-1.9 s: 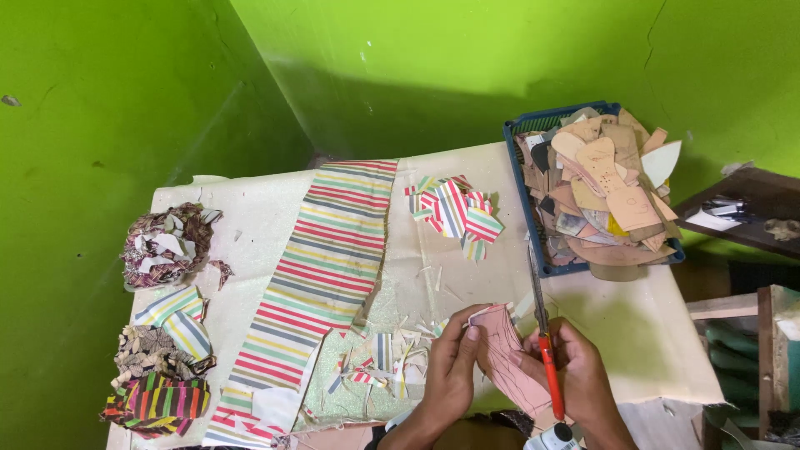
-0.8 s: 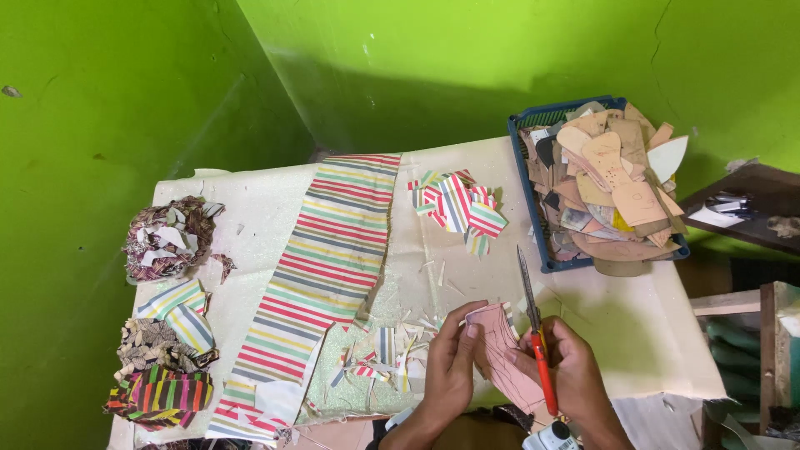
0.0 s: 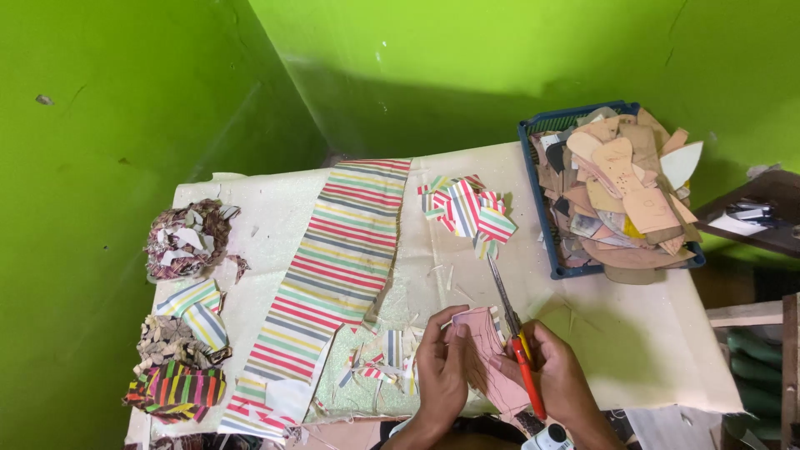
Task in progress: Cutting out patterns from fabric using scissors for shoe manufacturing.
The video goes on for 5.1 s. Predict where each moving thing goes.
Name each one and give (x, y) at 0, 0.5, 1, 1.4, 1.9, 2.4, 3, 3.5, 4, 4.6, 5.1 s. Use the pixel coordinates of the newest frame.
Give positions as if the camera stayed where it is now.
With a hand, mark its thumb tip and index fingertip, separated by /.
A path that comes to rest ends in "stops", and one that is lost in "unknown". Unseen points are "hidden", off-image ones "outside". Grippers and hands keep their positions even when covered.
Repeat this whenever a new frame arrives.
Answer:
scissors with red and yellow handles: (518, 339) (538, 314) (524, 304) (503, 306) (443, 328) (410, 324) (422, 307) (419, 340) (450, 354) (429, 354) (428, 361)
pink pattern template with striped fabric piece: (490, 360) (493, 383) (480, 382) (449, 379) (398, 390) (367, 387) (357, 372) (355, 377) (356, 329) (368, 321) (374, 323)
left hand: (461, 330)/(465, 312) (472, 341)/(470, 316) (458, 358)/(465, 345) (426, 392)/(431, 369) (375, 405)/(373, 392) (347, 393)/(360, 373) (334, 366)/(340, 349) (352, 371)/(362, 350) (358, 333)/(362, 305) (363, 311)/(361, 284) (369, 347)/(363, 286)
right hand: (497, 363)/(510, 350) (505, 342)/(520, 317) (496, 333)/(507, 315) (472, 334)/(486, 317) (417, 347)/(425, 334) (388, 344)/(396, 329) (396, 340)/(405, 323) (389, 360)/(402, 343) (419, 379)/(428, 353) (389, 385)/(410, 348) (398, 366)/(413, 353)

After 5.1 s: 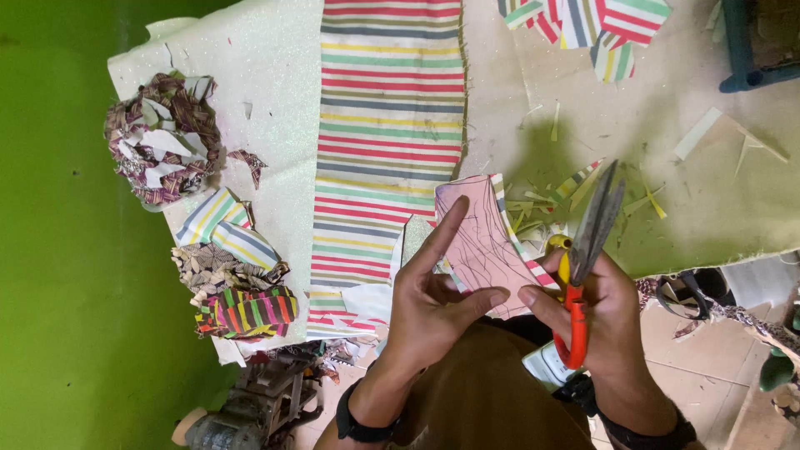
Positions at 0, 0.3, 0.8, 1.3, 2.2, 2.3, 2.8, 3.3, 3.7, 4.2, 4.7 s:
scissors with red and yellow handles: (576, 283) (586, 293) (596, 348) (575, 355) (565, 358) (566, 362) (565, 363) (563, 362) (559, 355) (551, 358) (550, 355)
pink pattern template with striped fabric piece: (485, 247) (489, 259) (445, 253) (453, 277) (459, 293) (463, 292) (465, 291) (465, 287) (457, 291) (453, 296) (448, 293)
left hand: (500, 295)/(460, 202) (506, 309)/(459, 214) (465, 302)/(399, 201) (472, 329)/(416, 224) (473, 340)/(426, 238) (475, 339)/(429, 238) (478, 338)/(436, 238) (476, 332)/(435, 234) (469, 334)/(428, 236) (467, 341)/(427, 243) (460, 339)/(420, 239)
right hand: (527, 293)/(549, 274) (538, 308)/(555, 282) (574, 391)/(565, 335) (565, 380)/(548, 344) (560, 387)/(538, 350) (559, 405)/(538, 352) (587, 423)/(538, 356) (559, 394)/(542, 368) (558, 380)/(545, 369) (557, 361)/(535, 370) (548, 405)/(532, 365)

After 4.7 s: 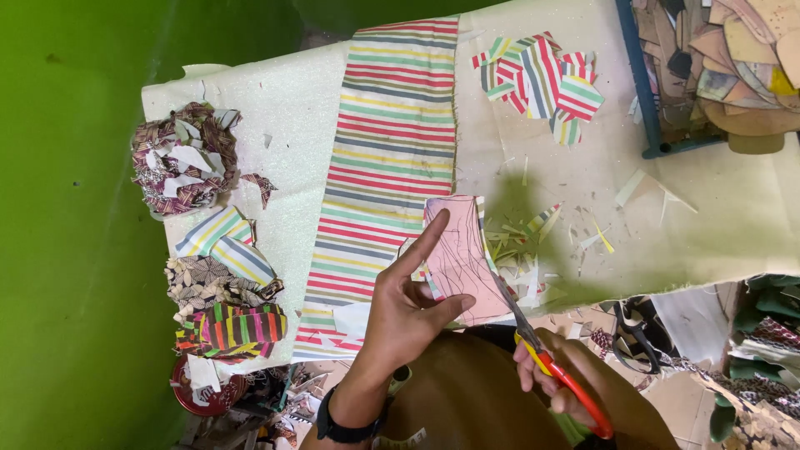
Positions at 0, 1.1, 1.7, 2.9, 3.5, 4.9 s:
scissors with red and yellow handles: (536, 347) (534, 333) (528, 328) (523, 325) (525, 328) (530, 344)
left hand: (469, 302)/(442, 213) (470, 288)/(445, 204) (468, 289)/(443, 205) (465, 287)/(437, 203) (469, 299)/(443, 213) (476, 313)/(453, 228)
right hand: (538, 388)/(520, 363) (566, 396)/(514, 351) (566, 394)/(507, 341) (555, 399)/(502, 335) (564, 399)/(505, 336) (557, 427)/(505, 354)

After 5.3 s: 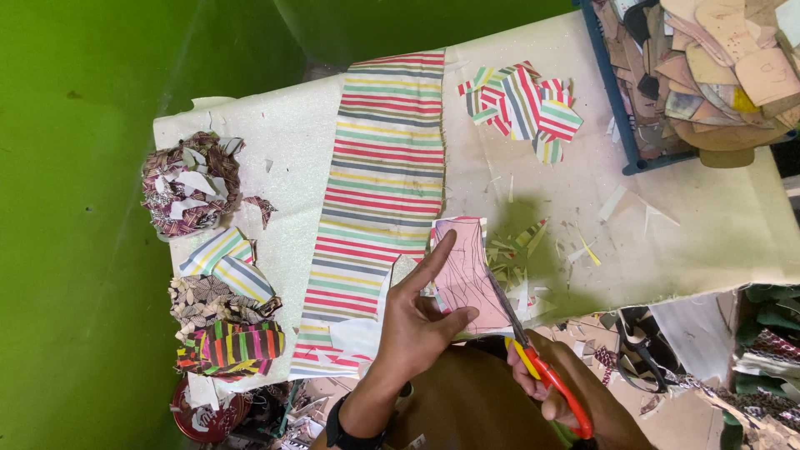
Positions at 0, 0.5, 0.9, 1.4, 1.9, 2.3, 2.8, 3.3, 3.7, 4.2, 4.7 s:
scissors with red and yellow handles: (525, 344) (561, 348) (587, 289) (613, 275) (632, 272) (632, 305) (635, 304) (629, 299) (625, 301) (624, 308) (632, 310)
pink pattern template with striped fabric piece: (464, 275) (442, 270) (485, 273) (534, 263) (558, 269) (556, 243) (593, 237) (610, 236) (611, 241) (616, 249) (613, 252)
left hand: (472, 315)/(449, 234) (455, 308)/(418, 227) (502, 310)/(466, 230) (554, 291)/(472, 214) (580, 281)/(575, 269) (567, 250)/(561, 244) (602, 242)/(596, 234) (616, 242)/(614, 236) (619, 245)/(616, 240) (624, 254)/(622, 248) (619, 255)/(617, 244)
right hand: (555, 409)/(509, 364) (571, 414)/(537, 362) (537, 322)/(542, 295) (560, 295)/(580, 283) (592, 295)/(606, 280) (634, 353)/(625, 314) (650, 348)/(632, 323) (640, 303)/(610, 309) (635, 306)/(612, 308) (624, 325)/(609, 319) (668, 328)/(613, 314)

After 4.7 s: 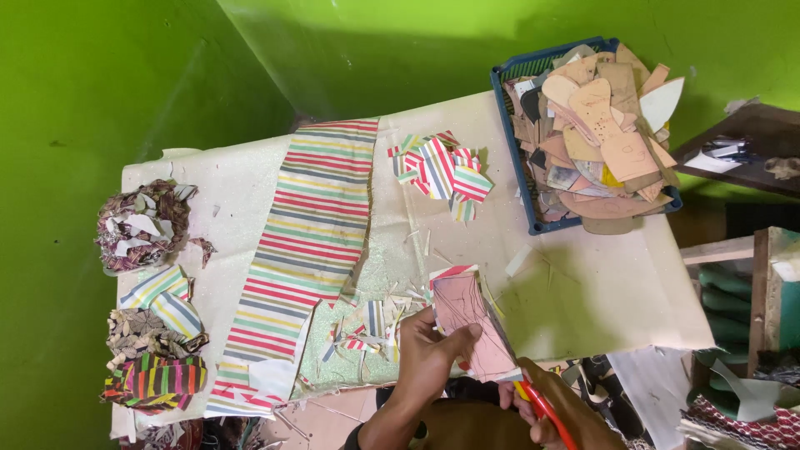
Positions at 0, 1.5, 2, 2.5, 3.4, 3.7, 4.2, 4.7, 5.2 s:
scissors with red and yellow handles: (521, 379) (518, 380) hidden hidden (540, 338) (538, 332) (548, 341) (555, 376) (535, 365)
pink pattern template with striped fabric piece: (471, 323) (466, 327) (474, 328) (457, 323) (449, 314) (439, 310) (442, 322) (452, 317) (471, 321)
left hand: (475, 326)/(477, 315) (472, 332)/(473, 323) (480, 333)/(481, 327) (466, 329)/(464, 318) (451, 313)/(453, 304) (424, 297)/(439, 302) (430, 308)/(425, 287) (442, 301)/(437, 281) (461, 309)/(456, 291)
right hand: (542, 401)/(512, 381) (529, 382)/(512, 385) unknown

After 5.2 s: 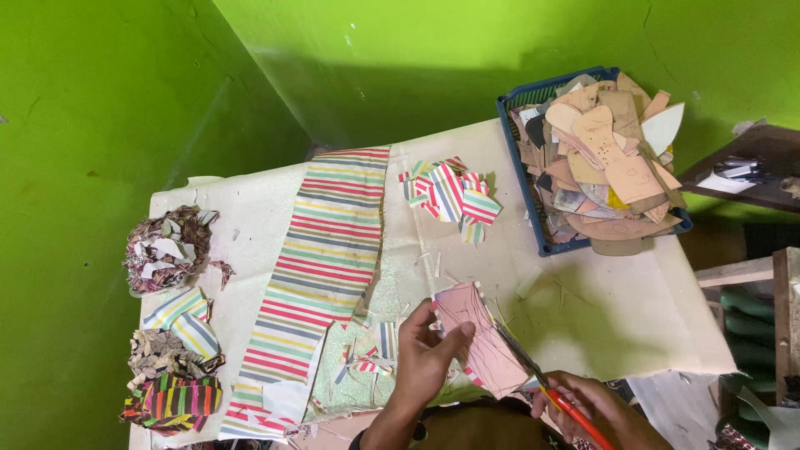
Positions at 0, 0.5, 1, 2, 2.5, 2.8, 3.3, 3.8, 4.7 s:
scissors with red and yellow handles: (545, 386) (537, 388) (529, 389) (525, 398) (524, 403) (534, 398) (539, 395) (529, 401) (523, 401)
pink pattern template with striped fabric piece: (479, 339) (476, 341) (470, 345) (474, 371) (472, 379) (457, 366) (457, 361) (462, 365) (477, 365)
left hand: (469, 326)/(464, 309) (469, 325)/(463, 309) (464, 331)/(459, 316) (466, 353)/(461, 333) (466, 361)/(460, 335) (450, 350)/(436, 327) (451, 351)/(442, 322) (459, 356)/(453, 327) (474, 358)/(468, 328)

